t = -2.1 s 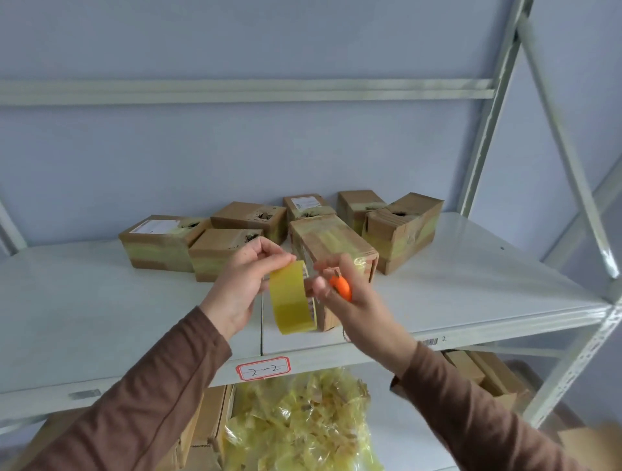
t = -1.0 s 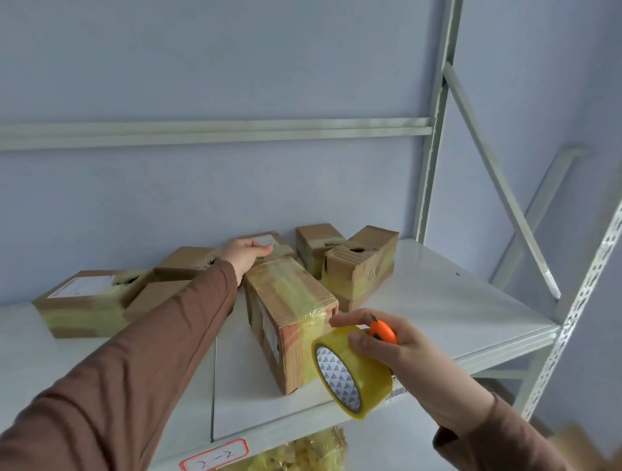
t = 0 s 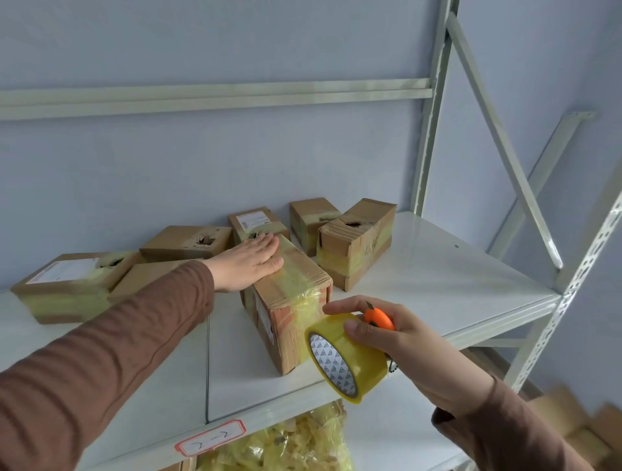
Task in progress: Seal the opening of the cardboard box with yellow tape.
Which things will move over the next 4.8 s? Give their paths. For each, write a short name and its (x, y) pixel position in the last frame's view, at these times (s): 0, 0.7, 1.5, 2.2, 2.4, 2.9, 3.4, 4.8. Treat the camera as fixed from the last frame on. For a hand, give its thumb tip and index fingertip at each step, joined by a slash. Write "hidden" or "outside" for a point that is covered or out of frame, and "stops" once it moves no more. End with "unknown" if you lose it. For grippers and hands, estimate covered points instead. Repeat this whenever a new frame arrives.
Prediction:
yellow tape roll: (346, 356) (340, 357) (280, 217) (336, 347) (316, 353) (304, 266) (309, 294) (275, 250)
orange carrot-shaped cutter: (379, 321) (367, 330) (317, 227) (342, 308) (333, 317) (341, 250) (346, 293) (310, 262)
cardboard box with red print and two round holes: (287, 303) (285, 305) (289, 299) (288, 290) (289, 290) (266, 266) (270, 270) (285, 312)
left hand: (281, 262)/(276, 238) (295, 298)/(310, 269) (285, 282)/(275, 228) (286, 272)/(289, 228) (282, 289)/(297, 241) (250, 231)/(261, 209) (264, 243)/(261, 218) (257, 268)/(272, 252)
right hand: (345, 319)/(328, 308) (328, 328)/(318, 311) (290, 217)/(289, 229) (310, 309)/(321, 325) (304, 310)/(317, 334) (301, 249)/(302, 232) (322, 278)/(329, 299) (282, 263)/(284, 266)

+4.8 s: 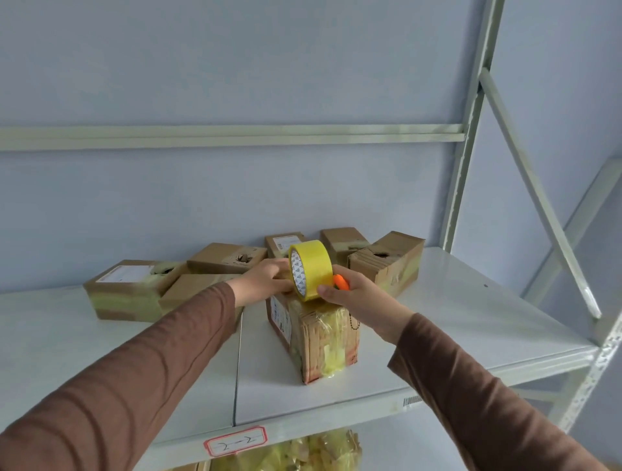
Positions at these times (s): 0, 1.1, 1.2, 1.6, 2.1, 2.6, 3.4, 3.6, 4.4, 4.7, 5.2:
yellow tape roll: (310, 270) (358, 376) (357, 376) (347, 290) (308, 231) (351, 291) (326, 353) (330, 347) (313, 261) (323, 267) (366, 347)
orange carrot-shaped cutter: (340, 284) (374, 350) (374, 351) (394, 281) (337, 235) (373, 259) (347, 347) (352, 359) (343, 263) (348, 256) (374, 320)
cardboard box with red print and two round holes: (313, 328) (313, 316) (313, 317) (311, 301) (307, 304) (307, 297) (318, 292) (317, 289) (314, 321) (316, 323) (321, 302)
left hand: (291, 286)/(305, 273) (324, 335)/(327, 293) (325, 336)/(329, 294) (307, 260)/(314, 260) (311, 285)/(298, 236) (301, 288)/(310, 238) (315, 283)/(327, 243) (312, 279)/(321, 246) (311, 295)/(302, 261) (317, 308)/(309, 263) (309, 302)/(322, 279)
right hand: (316, 283)/(317, 286) (343, 346)/(345, 355) (341, 345)/(343, 359) (366, 268)/(359, 252) (313, 227)/(321, 242) (342, 250)/(337, 266) (328, 328)/(326, 346) (329, 349)/(324, 353) (323, 252)/(328, 274) (325, 242)/(327, 268) (348, 314)/(344, 331)

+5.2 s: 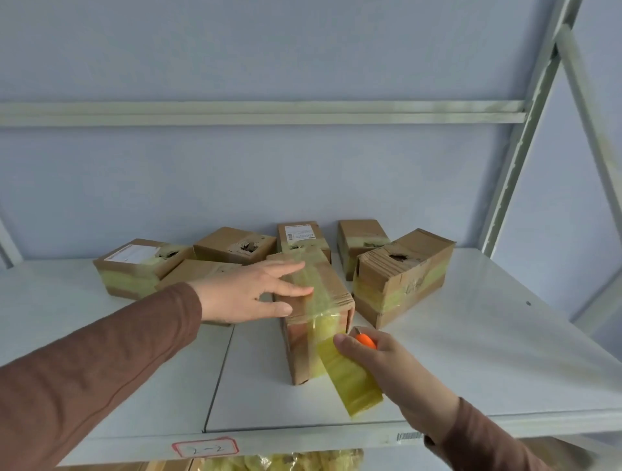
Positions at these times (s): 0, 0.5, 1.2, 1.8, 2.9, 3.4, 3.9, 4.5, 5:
yellow tape roll: (350, 375) (307, 389) (302, 388) (304, 390) (258, 398) (239, 394) (159, 395) (129, 369) (129, 369)
orange carrot-shaped cutter: (365, 343) (334, 374) (373, 332) (336, 318) (337, 292) (322, 286) (204, 339) (186, 377) (186, 377)
cardboard box with red print and two round holes: (311, 311) (316, 295) (316, 295) (316, 295) (316, 295) (316, 295) (316, 295) (316, 295) (296, 306)
left hand: (295, 310)/(316, 284) (292, 311)/(310, 271) (313, 335)/(321, 341) (313, 336)/(323, 345) (289, 349)/(293, 360) (263, 346)/(271, 355) (190, 357)/(183, 370) (192, 347)/(203, 304) (255, 275)/(269, 284)
right hand: (333, 333)/(330, 350) (312, 350)/(309, 368) (349, 330)/(366, 318) (328, 320)/(336, 313) (315, 319)/(334, 290) (289, 312)/(319, 275) (184, 347)/(194, 345) (221, 329)/(223, 309) (269, 331)/(292, 291)

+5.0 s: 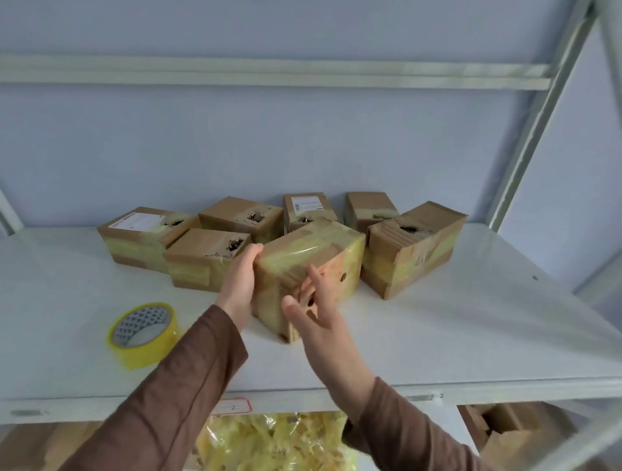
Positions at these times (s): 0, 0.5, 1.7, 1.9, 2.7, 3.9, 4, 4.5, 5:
cardboard box with red print and two round holes: (309, 274) (311, 288) (308, 305) (308, 305) (312, 297) (316, 306) (316, 308) (297, 293) (311, 295)
left hand: (266, 243)/(281, 252) (274, 236)/(277, 212) (263, 290)/(247, 263) (281, 282)/(279, 276) (261, 287)/(269, 253) (279, 290)/(266, 254) (285, 273)/(259, 249) (280, 267)/(252, 264) (256, 295)/(272, 291)
right hand: (285, 296)/(306, 258) (354, 252)/(355, 220) (354, 287)/(361, 267) (332, 282)/(343, 262) (368, 286)/(359, 267) (356, 283)/(359, 252) (347, 278)/(357, 251) (326, 251)/(351, 229) (349, 281)/(347, 278)

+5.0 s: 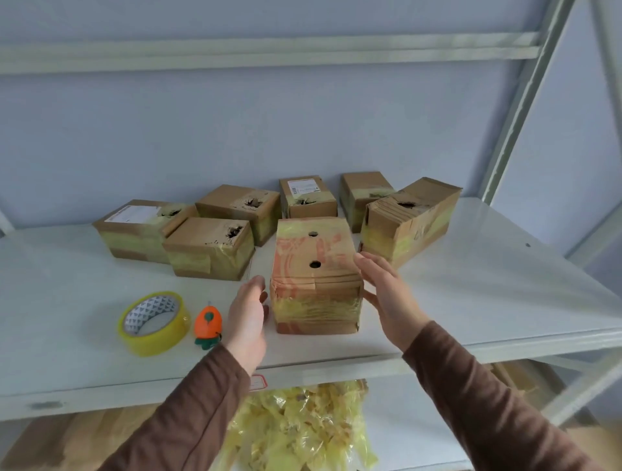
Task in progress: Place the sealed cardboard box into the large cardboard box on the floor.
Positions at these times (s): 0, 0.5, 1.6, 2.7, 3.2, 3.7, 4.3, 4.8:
cardboard box with red print and two round holes: (317, 275) (361, 276) outside outside outside outside outside outside
left hand: (262, 278)/(278, 273) (317, 279)/(322, 268) outside outside outside outside outside outside
right hand: (353, 258)/(350, 255) (408, 318)/(399, 285) outside outside outside outside outside outside

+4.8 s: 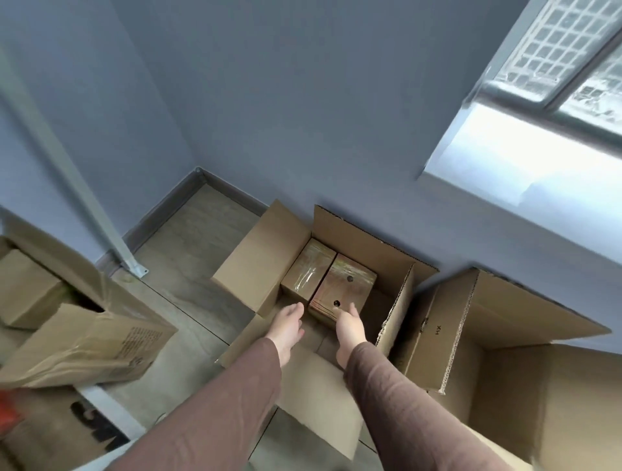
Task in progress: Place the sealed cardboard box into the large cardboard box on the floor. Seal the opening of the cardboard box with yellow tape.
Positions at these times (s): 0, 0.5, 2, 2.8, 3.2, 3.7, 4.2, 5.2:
left hand: (303, 306)/(298, 306) (32, 236)/(94, 228) unknown
right hand: (332, 311)/(350, 303) (104, 240)/(216, 183) unknown

